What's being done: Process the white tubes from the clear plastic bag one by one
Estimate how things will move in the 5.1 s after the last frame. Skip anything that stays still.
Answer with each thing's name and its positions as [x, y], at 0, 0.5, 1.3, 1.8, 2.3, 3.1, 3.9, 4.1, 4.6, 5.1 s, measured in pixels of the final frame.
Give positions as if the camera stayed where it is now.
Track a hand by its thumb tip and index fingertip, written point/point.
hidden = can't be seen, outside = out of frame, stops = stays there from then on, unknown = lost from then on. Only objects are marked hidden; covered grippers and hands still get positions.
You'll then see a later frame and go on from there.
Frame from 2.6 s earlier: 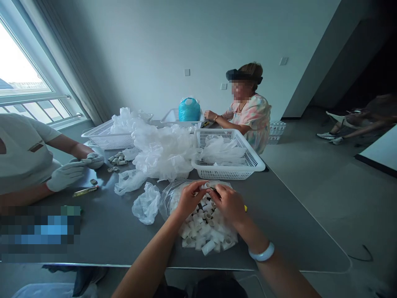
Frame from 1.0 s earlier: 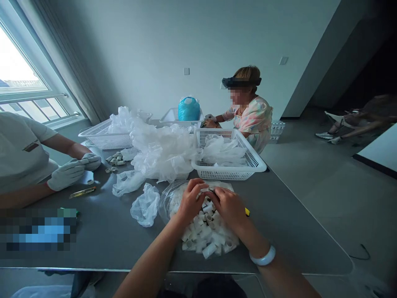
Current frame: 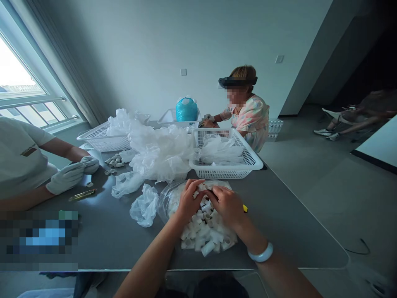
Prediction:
yellow and black utility knife: [227, 199] [226, 200] [227, 199] [228, 199] [228, 198] [221, 192] [227, 197] stops

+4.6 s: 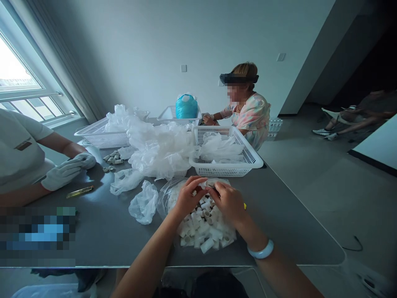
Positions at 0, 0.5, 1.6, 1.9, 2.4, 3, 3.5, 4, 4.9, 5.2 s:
left hand: [207, 190]/[209, 180] [205, 189]/[207, 183] [205, 189]/[203, 186] [207, 188]/[206, 183] [203, 184]/[208, 186] [202, 183]/[207, 187] [201, 181]/[206, 187] [203, 186]/[208, 179] [204, 186]/[206, 181] [205, 187]/[206, 182]

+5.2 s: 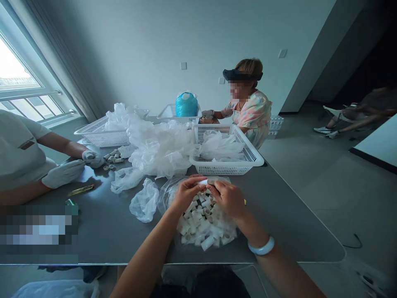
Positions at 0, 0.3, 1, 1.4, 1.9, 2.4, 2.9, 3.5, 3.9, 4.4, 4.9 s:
left hand: [205, 186]/[206, 180] [203, 182]/[207, 179] [205, 186]/[205, 178] [202, 184]/[201, 180] [202, 183]/[203, 178] [201, 184]/[202, 178] [205, 178]/[207, 174] [201, 178]/[204, 177] [207, 186]/[207, 176] [208, 189]/[207, 177] [211, 190]/[208, 180]

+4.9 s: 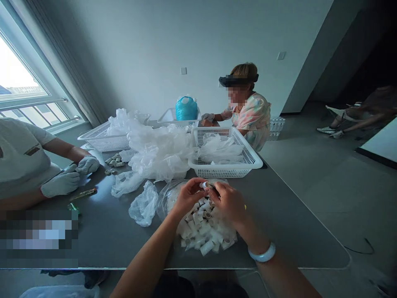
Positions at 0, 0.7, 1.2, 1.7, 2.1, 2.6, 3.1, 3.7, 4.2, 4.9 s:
left hand: [208, 193]/[206, 184] [202, 193]/[204, 189] [208, 193]/[204, 184] [203, 188]/[207, 179] stops

